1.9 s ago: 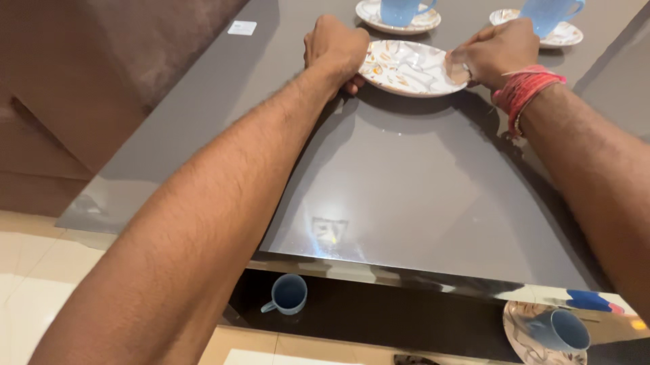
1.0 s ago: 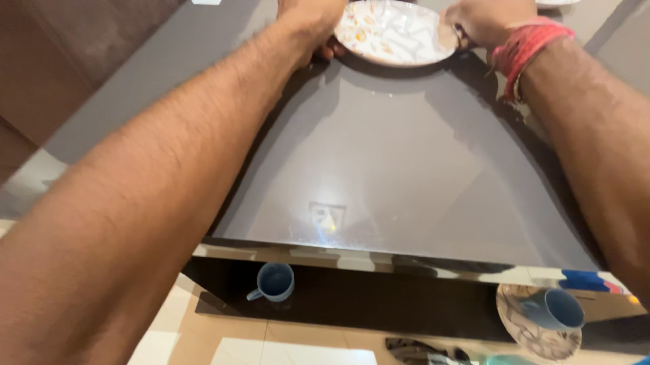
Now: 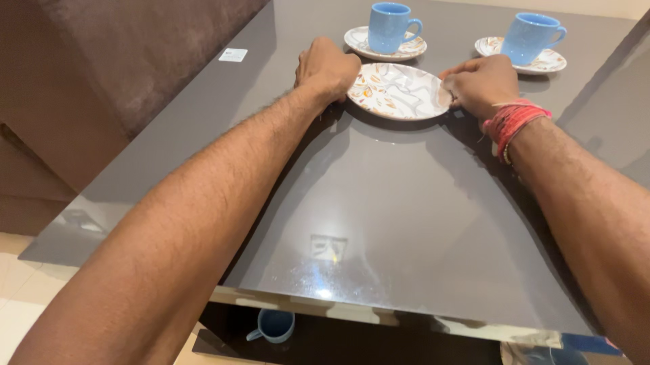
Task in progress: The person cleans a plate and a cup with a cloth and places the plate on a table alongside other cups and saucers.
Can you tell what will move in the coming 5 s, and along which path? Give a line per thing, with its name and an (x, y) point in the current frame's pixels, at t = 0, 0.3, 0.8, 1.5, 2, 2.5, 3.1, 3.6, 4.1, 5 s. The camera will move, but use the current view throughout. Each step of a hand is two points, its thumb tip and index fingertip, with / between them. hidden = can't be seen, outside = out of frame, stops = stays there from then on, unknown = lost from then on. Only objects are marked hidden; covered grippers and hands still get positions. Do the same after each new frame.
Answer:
white floral plate: (398, 91) (401, 101) (394, 123) (394, 123) (394, 123) (394, 123) (403, 118) (393, 108) (386, 104) (383, 103)
blue cup on floral saucer: (387, 33) (387, 33) (387, 33) (381, 43) (379, 44) (391, 31) stops
left hand: (347, 63)/(344, 76) (350, 60)/(341, 68) (349, 60)/(342, 65) (342, 59)/(340, 57) (342, 60)/(339, 60) (365, 79)/(357, 87) (355, 91)/(352, 92) (351, 80)/(343, 85) (341, 82)/(341, 78) (342, 83)/(339, 80)
right hand: (446, 80)/(442, 78) (452, 79)/(450, 85) (439, 65)/(439, 70) (423, 61)/(422, 66) (422, 63)/(419, 70) (429, 75)/(425, 79) (434, 92)/(432, 98) (423, 89)/(428, 98) stops

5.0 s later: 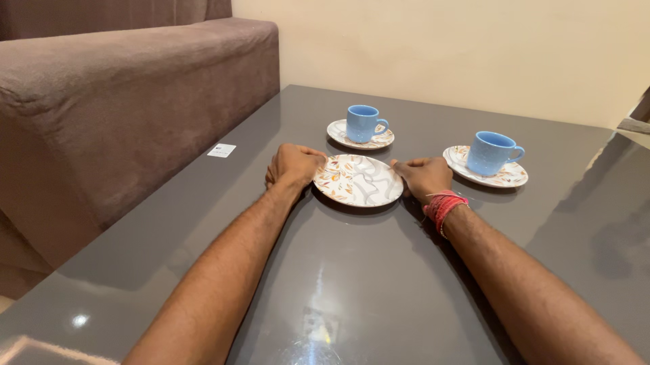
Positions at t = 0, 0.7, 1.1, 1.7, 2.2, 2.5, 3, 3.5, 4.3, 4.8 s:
blue cup on floral saucer: (487, 159) (487, 159) (472, 155) (468, 152) (466, 153) (464, 152) (459, 148) (470, 149) stops
left hand: (324, 160)/(322, 158) (443, 165)/(443, 162) (438, 167)/(431, 162) (444, 164)/(433, 161) (439, 164)/(433, 161) (440, 165)/(434, 160) (441, 171)/(434, 164) (449, 172)/(439, 163) (378, 207)/(367, 189) (396, 244)/(389, 209)
right hand: (394, 163)/(398, 173) (533, 167)/(526, 174) (512, 167)/(514, 174) (508, 171)/(508, 169) (507, 171)/(508, 170) (501, 168)/(506, 168) (491, 163)/(491, 167) (502, 164)/(512, 158) (504, 182)/(517, 175) (481, 252)/(492, 222)

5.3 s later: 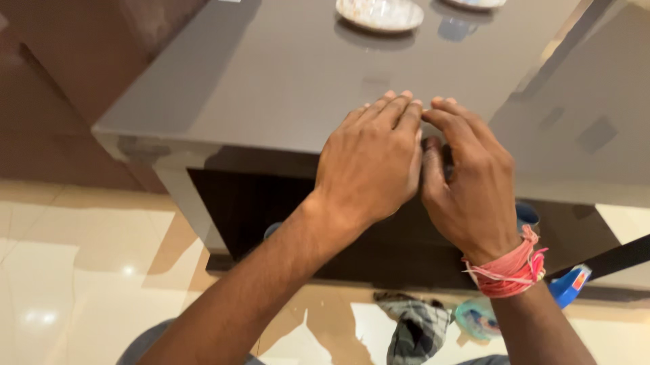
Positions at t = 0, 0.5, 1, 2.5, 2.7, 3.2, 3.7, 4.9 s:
blue cup: (272, 231) (272, 231) (272, 231) (365, 247) (369, 249) (367, 256) stops
grey-green checked cloth: (416, 326) (416, 326) (416, 326) (403, 310) (398, 298) (384, 296) (381, 300) (355, 307)
left hand: (417, 144)/(413, 102) (394, 184)/(403, 136) (347, 227)/(362, 190) (365, 275)/(367, 232) (366, 277)/(359, 233) (360, 275)/(368, 246) (367, 275)/(376, 225) (366, 239)/(374, 240)
right hand: (435, 145)/(427, 113) (420, 189)/(418, 150) (379, 234)/(376, 196) (391, 286)/(390, 275) (399, 266)/(405, 262) (375, 288)/(364, 261) (376, 283)/(370, 266) (360, 284)/(363, 263)

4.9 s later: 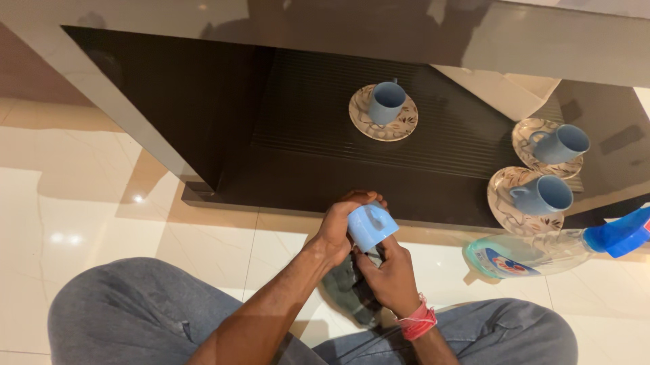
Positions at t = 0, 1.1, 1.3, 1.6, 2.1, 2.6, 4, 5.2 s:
blue cup: (371, 225) (372, 227) (362, 237) (361, 234) (372, 226) (368, 230) (357, 216) (363, 222)
grey-green checked cloth: (350, 289) (352, 293) (364, 308) (345, 299) (342, 302) (362, 317) (343, 310) (373, 321)
left hand: (366, 199)/(376, 199) (376, 201)/(372, 215) (379, 206)/(372, 216) (378, 203)/(369, 212) (367, 194)/(369, 209) (384, 205)/(376, 210) (348, 189)/(355, 187) (360, 193)/(364, 194)
right hand: (359, 254)/(362, 229) (361, 269)/(368, 267) (360, 273)/(362, 269) (348, 276)/(353, 269) (349, 262)/(358, 262) (356, 271)/(355, 264) (351, 272)/(368, 267) (364, 276)/(361, 266)

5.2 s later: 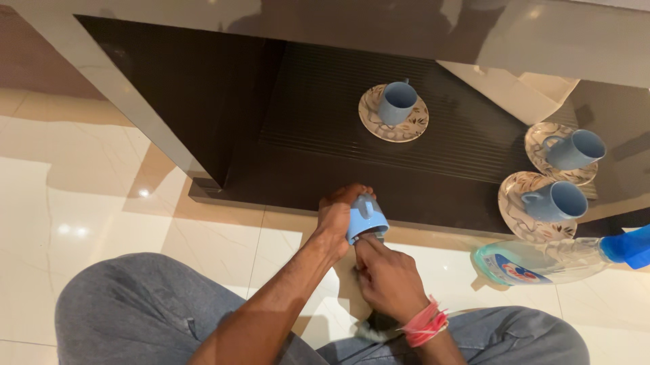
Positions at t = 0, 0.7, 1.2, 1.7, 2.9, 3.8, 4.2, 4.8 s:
blue cup: (367, 219) (368, 218) (369, 216) (368, 218) (370, 218) (371, 216) (370, 214) (383, 212)
grey-green checked cloth: (374, 319) (353, 299) (344, 295) (368, 314) (345, 303) (363, 298) (345, 297) (370, 289)
left hand: (364, 190)/(368, 191) (369, 192)/(369, 193) (365, 186)/(371, 189) (369, 188)/(371, 192) (364, 189)/(372, 186) (371, 198)/(371, 188) (366, 208)/(372, 190) (377, 199)/(378, 191)
right hand: (366, 273)/(363, 264) (356, 269)/(358, 250) (356, 265)/(365, 256) (366, 271)/(364, 248) (354, 265)/(357, 262) (370, 258)/(373, 244) (356, 263)/(357, 255) (375, 263)/(377, 256)

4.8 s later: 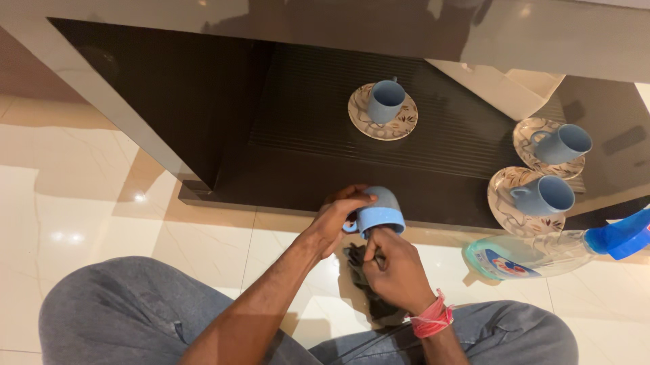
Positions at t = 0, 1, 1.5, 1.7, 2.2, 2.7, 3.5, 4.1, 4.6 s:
blue cup: (379, 212) (367, 214) (371, 214) (373, 216) (362, 225) (362, 223) (347, 200) (364, 210) (373, 205)
grey-green checked cloth: (368, 289) (337, 297) (348, 299) (358, 304) (369, 321) (337, 303) (399, 292) (408, 277) (377, 286)
left hand: (372, 199)/(374, 191) (366, 193)/(371, 189) (369, 194)/(374, 192) (366, 195)/(375, 194) (374, 201)/(371, 203) (365, 198)/(367, 196) (327, 171)/(345, 179) (343, 184)/(362, 191) (359, 191)/(375, 196)
right hand: (372, 263)/(374, 256) (348, 262)/(353, 261) (356, 263)/(359, 261) (358, 263)/(361, 259) (358, 268)/(358, 257) (346, 264)/(349, 265) (435, 255)/(429, 236) (448, 246)/(437, 206) (410, 256)/(402, 206)

